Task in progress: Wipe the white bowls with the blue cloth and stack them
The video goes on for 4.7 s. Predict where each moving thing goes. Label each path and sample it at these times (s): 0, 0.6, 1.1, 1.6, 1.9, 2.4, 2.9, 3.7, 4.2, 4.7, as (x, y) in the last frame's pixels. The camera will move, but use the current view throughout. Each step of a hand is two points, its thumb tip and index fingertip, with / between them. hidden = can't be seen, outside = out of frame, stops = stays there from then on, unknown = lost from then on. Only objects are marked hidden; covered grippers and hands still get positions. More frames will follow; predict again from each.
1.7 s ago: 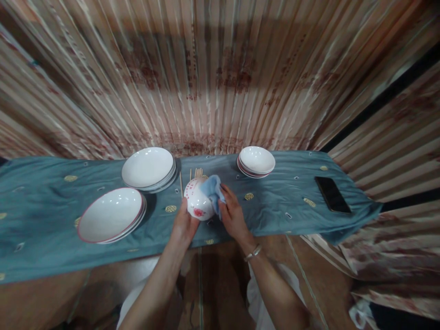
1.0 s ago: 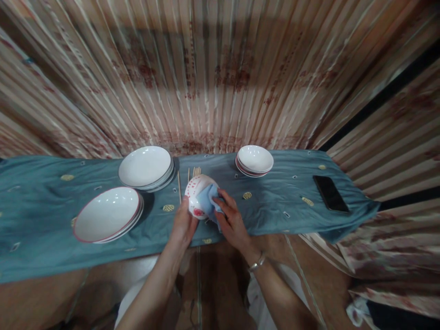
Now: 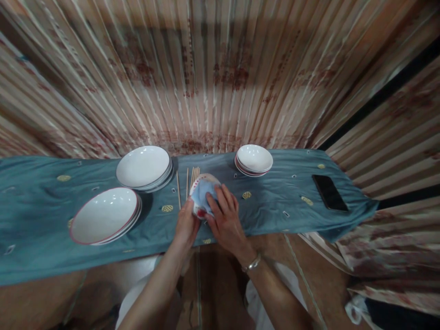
white bowl with red flower pattern: (203, 194) (208, 196) (209, 196) (206, 194) (206, 192) (214, 190) (212, 193) (206, 191) stops
blue cloth: (204, 195) (216, 186) (227, 192) (219, 202) (213, 209) (203, 200) (209, 185) (220, 185) (226, 184) (221, 191)
left hand: (196, 195)/(200, 194) (199, 196)/(205, 193) (197, 194)/(204, 190) (193, 192)/(200, 188) (192, 192)/(202, 190) (197, 194)/(203, 197) (202, 197)/(207, 195) (189, 188)/(196, 183) stops
right hand: (208, 214)/(207, 195) (218, 200)/(220, 183) (227, 196)/(222, 189) unknown

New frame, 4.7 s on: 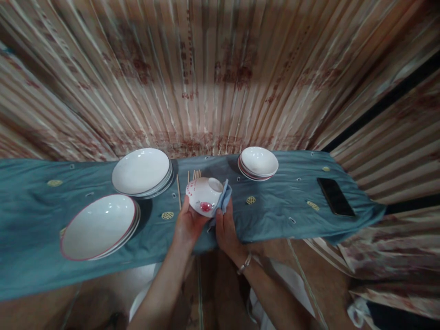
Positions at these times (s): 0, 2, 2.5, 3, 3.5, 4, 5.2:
white bowl with red flower pattern: (205, 196) (219, 200) (205, 199) (201, 199) (203, 200) (205, 200) (214, 202)
blue cloth: (225, 197) (232, 185) (225, 187) (218, 195) (217, 194) (219, 203) (230, 206)
left hand: (188, 194)/(197, 185) (210, 198)/(218, 199) (188, 193)/(199, 188) (184, 195)/(194, 187) (190, 193)/(200, 188) (190, 193)/(199, 188) (201, 194)/(209, 193)
right hand: (219, 210)/(227, 193) (233, 186)/(226, 187) (226, 194)/(217, 202) (215, 209)/(222, 189) (216, 213)/(216, 190) (222, 220)/(220, 199) (227, 213)/(230, 198)

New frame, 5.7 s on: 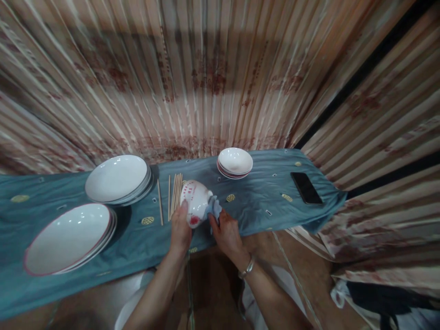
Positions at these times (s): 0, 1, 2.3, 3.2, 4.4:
white bowl with red flower pattern: (196, 203) (210, 203) (237, 154) (235, 158) (236, 159)
blue cloth: (214, 207) (234, 207) (263, 171) (258, 171) (244, 178)
left hand: (188, 199)/(192, 198) (217, 225)/(225, 219) (226, 160)/(222, 157) (224, 158)/(222, 160) (221, 164)/(215, 161)
right hand: (210, 214)/(209, 211) (226, 210)/(228, 209) (259, 173)/(254, 168) (255, 171)/(250, 168) (247, 178)/(244, 178)

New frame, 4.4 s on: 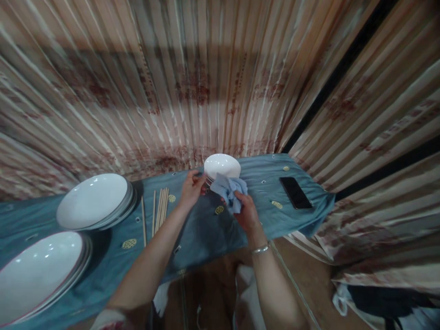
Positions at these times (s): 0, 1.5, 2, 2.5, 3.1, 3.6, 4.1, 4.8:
blue cloth: (229, 191) (96, 247) (94, 250) (121, 241) (197, 211) (181, 223) (181, 232) (182, 218)
white bowl with red rim: (38, 273) (57, 267) (47, 271) (67, 254) (174, 229) (185, 226) stops
left hand: (206, 177)/(201, 173) (17, 304)/(9, 283) (3, 315)/outside (12, 313)/outside (157, 248)/(148, 222) (172, 240)/(163, 218) (174, 238)/(166, 218) (176, 240)/(168, 218)
right hand: (232, 191)/(230, 190) (79, 261)/(78, 250) (81, 261)/(84, 253) (110, 248)/(117, 238) (191, 219)/(187, 212) (188, 234)/(178, 224) (185, 244)/(177, 248) (188, 231)/(180, 219)

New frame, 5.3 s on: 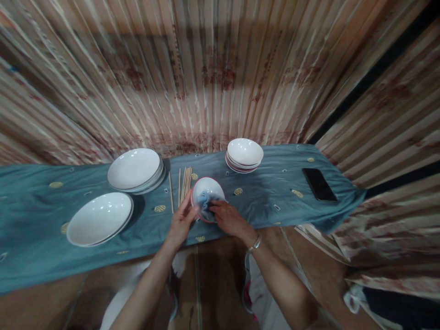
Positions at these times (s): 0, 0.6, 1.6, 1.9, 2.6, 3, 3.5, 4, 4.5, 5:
blue cloth: (206, 202) (200, 203) (207, 193) (208, 204) (199, 204) (200, 196) (206, 197) (204, 207) (203, 211) (203, 191)
right hand: (216, 214)/(205, 213) (203, 214)/(188, 205) (213, 202)/(207, 196) (214, 210)/(209, 211) (202, 213)/(190, 206) (207, 208)/(195, 196) (214, 208)/(206, 205) (211, 214)/(205, 216) (205, 214)/(194, 197) (208, 203)/(199, 182)

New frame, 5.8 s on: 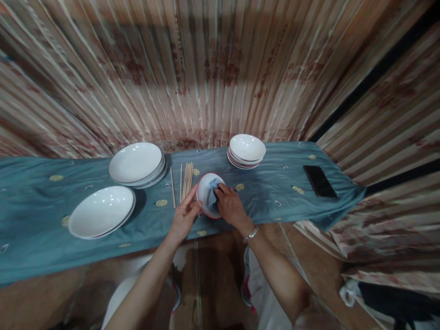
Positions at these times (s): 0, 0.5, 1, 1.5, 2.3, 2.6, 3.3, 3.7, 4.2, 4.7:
blue cloth: (212, 192) (210, 205) (206, 197) (208, 195) (209, 206) (206, 201) (209, 185) (215, 191) (216, 203) (212, 215)
right hand: (220, 199)/(212, 191) (218, 209)/(206, 205) (211, 208)/(197, 194) (214, 205)/(204, 191) (215, 209)/(202, 206) (211, 209)/(197, 195) (213, 198)/(206, 180) (219, 198)/(211, 189) (222, 207)/(213, 203) (213, 217)/(200, 207)

